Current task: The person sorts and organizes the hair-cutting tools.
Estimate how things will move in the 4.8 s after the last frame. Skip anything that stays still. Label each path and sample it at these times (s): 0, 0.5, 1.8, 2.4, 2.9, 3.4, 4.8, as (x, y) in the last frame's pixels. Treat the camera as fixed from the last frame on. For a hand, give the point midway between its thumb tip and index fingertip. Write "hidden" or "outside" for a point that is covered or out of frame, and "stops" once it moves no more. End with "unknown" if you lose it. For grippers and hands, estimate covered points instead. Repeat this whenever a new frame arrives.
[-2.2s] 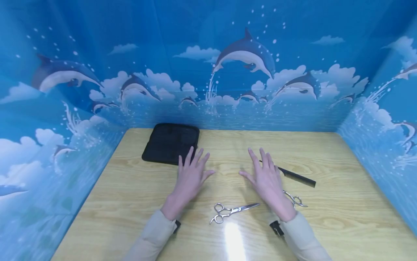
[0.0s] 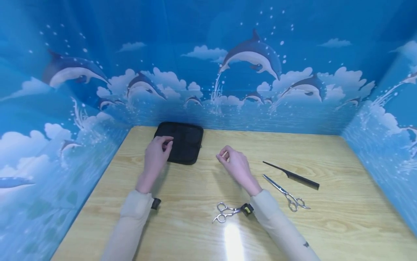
left hand: (172, 140) (161, 141) (148, 149) (151, 150) (152, 152) (153, 156) (155, 162)
right hand: (218, 155) (208, 149) (196, 145) (197, 145) (198, 146) (200, 147) (204, 150)

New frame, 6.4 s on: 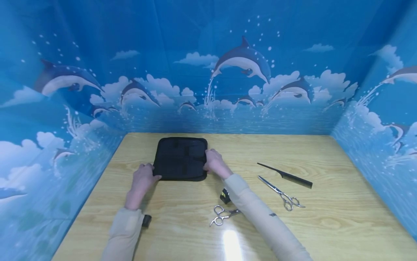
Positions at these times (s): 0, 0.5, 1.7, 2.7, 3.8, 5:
black zippered tool case: (181, 159) (184, 160) (191, 162) (199, 164) (203, 166) (210, 168)
left hand: (155, 173) (158, 176) (166, 177) (173, 175) (178, 177) (185, 180)
right hand: (207, 159) (209, 160) (217, 162) (224, 165) (229, 167) (236, 169)

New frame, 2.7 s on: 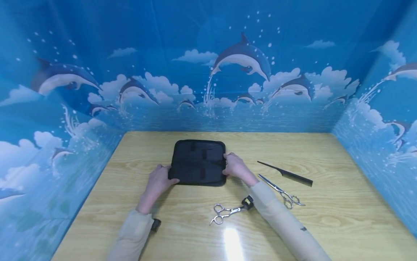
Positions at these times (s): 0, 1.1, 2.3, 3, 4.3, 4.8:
black zippered tool case: (199, 162) (203, 164) (210, 166) (215, 168) (226, 170) (228, 171)
left hand: (173, 174) (177, 176) (184, 179) (190, 180) (200, 182) (201, 183)
right hand: (224, 163) (229, 165) (235, 168) (241, 169) (252, 172) (254, 173)

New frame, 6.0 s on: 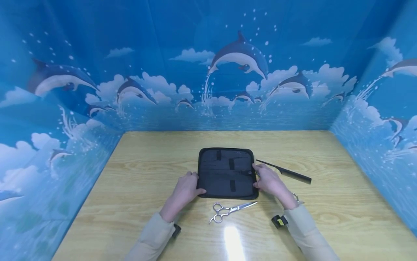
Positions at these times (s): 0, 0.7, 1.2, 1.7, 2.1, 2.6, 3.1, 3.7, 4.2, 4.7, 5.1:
black tail comb: (285, 172) (285, 172) (285, 172) (285, 172) (284, 171) (284, 172) (284, 171) (285, 170) (283, 164) (264, 164) (241, 174)
left hand: (201, 186) (200, 185) (199, 186) (199, 186) (200, 186) (200, 186) (199, 187) (199, 186) (199, 186) (199, 172) (211, 172)
right hand: (254, 175) (253, 174) (277, 163) (295, 171) (299, 174) (298, 177) (299, 176) (300, 175) (298, 170) (277, 167) (258, 170)

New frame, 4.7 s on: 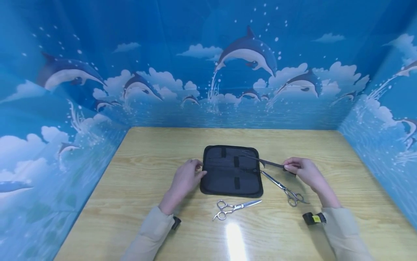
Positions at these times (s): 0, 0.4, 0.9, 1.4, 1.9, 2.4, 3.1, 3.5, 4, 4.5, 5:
black tail comb: (269, 163) (246, 172) (229, 195) (227, 207) (231, 207) (231, 186) (229, 177) (232, 171) (229, 176) (221, 171) (205, 175)
left hand: (204, 169) (216, 169) (235, 182) (240, 192) (238, 190) (224, 168) (217, 163) (214, 164) (209, 168) (191, 164) (180, 166)
right hand: (283, 166) (263, 169) (245, 178) (240, 185) (235, 175) (241, 173) (238, 187) (247, 180) (247, 182) (252, 174) (254, 177)

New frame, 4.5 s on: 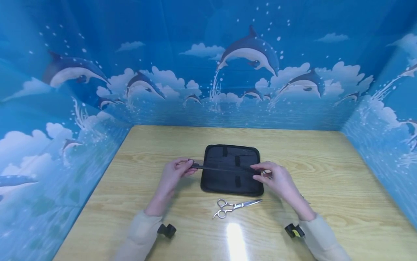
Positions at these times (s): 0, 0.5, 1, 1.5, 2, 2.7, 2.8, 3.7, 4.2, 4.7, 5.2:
black tail comb: (222, 170) (206, 173) (206, 174) (207, 175) (209, 176) (212, 177) (213, 177) (227, 179) stops
left hand: (192, 162) (181, 165) (182, 166) (184, 168) (186, 171) (187, 171) (187, 172) (200, 176) (201, 173) (205, 177) (206, 177)
right hand: (252, 173) (255, 176) (254, 180) stops

